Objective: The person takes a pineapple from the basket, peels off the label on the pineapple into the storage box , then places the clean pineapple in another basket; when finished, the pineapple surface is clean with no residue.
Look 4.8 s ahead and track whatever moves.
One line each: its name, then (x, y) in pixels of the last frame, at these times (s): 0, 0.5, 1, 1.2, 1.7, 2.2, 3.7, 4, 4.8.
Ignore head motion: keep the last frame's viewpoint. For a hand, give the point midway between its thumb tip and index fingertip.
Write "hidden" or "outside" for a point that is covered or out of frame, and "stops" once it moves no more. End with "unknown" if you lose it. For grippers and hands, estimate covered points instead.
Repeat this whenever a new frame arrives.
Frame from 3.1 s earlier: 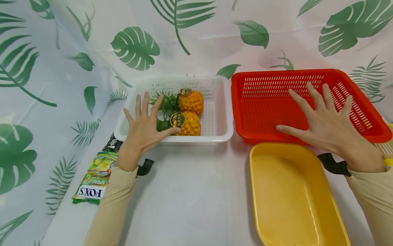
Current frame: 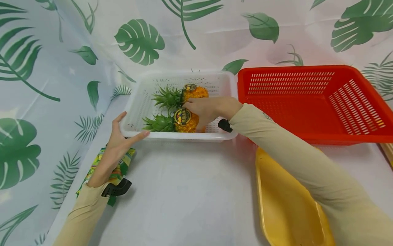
pineapple with green crown: (181, 122) (180, 121) (180, 122) (180, 122) (181, 119) (188, 106) (219, 170) (218, 171) (221, 169)
round black and gold sticker label: (182, 117) (182, 117) (182, 117) (182, 117) (184, 112) (195, 97) (227, 164) (225, 164) (228, 162)
right hand: (195, 119) (193, 120) (194, 122) (194, 121) (197, 118) (207, 105) (237, 168) stops

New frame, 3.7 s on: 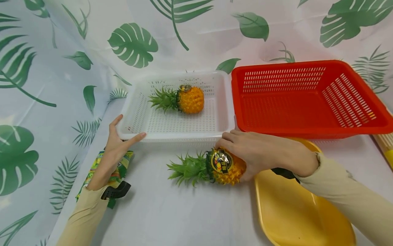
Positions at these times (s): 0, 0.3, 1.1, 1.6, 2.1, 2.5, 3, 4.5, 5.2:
round black and gold sticker label: (221, 161) (219, 162) (222, 159) (222, 159) (222, 159) (222, 159) (221, 152) (218, 157) (234, 164)
left hand: (138, 124) (138, 124) (137, 123) (164, 134) (209, 166) (209, 163) (210, 160) stops
right hand: (232, 165) (230, 165) (232, 164) (232, 165) (232, 165) (232, 162) (232, 152) (223, 156) (249, 167)

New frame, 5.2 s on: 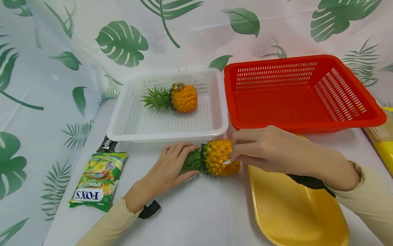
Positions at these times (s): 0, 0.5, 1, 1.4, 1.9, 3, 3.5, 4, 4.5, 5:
round black and gold sticker label: (228, 162) (269, 164) (266, 171) (262, 172) stops
right hand: (243, 165) (274, 165) (270, 169) (266, 168) (264, 168) (263, 176) (266, 168) (242, 160) (227, 162) (223, 165)

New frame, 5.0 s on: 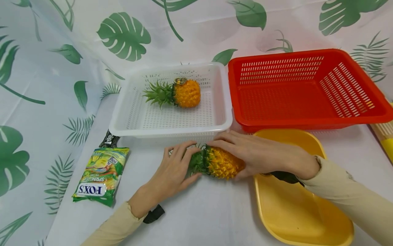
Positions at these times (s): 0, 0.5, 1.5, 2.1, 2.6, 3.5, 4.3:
pineapple with green crown: (213, 161) (213, 164) (221, 157) (283, 115) (318, 86) (328, 91) (314, 103)
left hand: (208, 162) (207, 162) (196, 156) (218, 151) (256, 144) (260, 111) (260, 111)
right hand: (226, 162) (226, 164) (238, 158) (297, 117) (335, 91) (343, 97) (331, 103)

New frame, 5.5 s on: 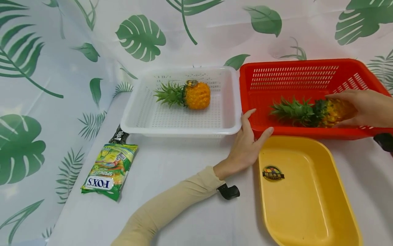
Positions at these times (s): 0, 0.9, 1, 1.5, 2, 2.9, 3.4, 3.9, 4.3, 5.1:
pineapple with green crown: (188, 95) (188, 95) (188, 95) (188, 95) (188, 95) (188, 95) (188, 95) (188, 96) (188, 100) (186, 103)
left hand: (270, 118) (269, 118) (269, 118) (261, 136) (169, 125) (144, 118) stops
right hand: (339, 113) (333, 104) (333, 102) (297, 110) (265, 118) (206, 75) (206, 86) (204, 91) (203, 98) (200, 102)

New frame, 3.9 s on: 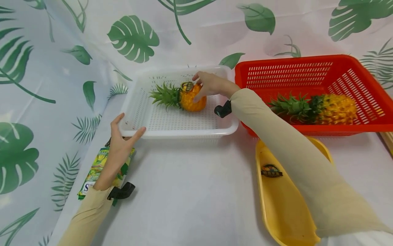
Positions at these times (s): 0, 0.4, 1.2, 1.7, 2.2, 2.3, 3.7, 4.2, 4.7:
pineapple with green crown: (184, 97) (183, 101) (182, 104) (180, 97) (178, 107) (183, 117) (216, 168) (217, 164) (217, 164)
right hand: (200, 91) (199, 98) (196, 102) (193, 97) (198, 107) (203, 117) (231, 167) stops

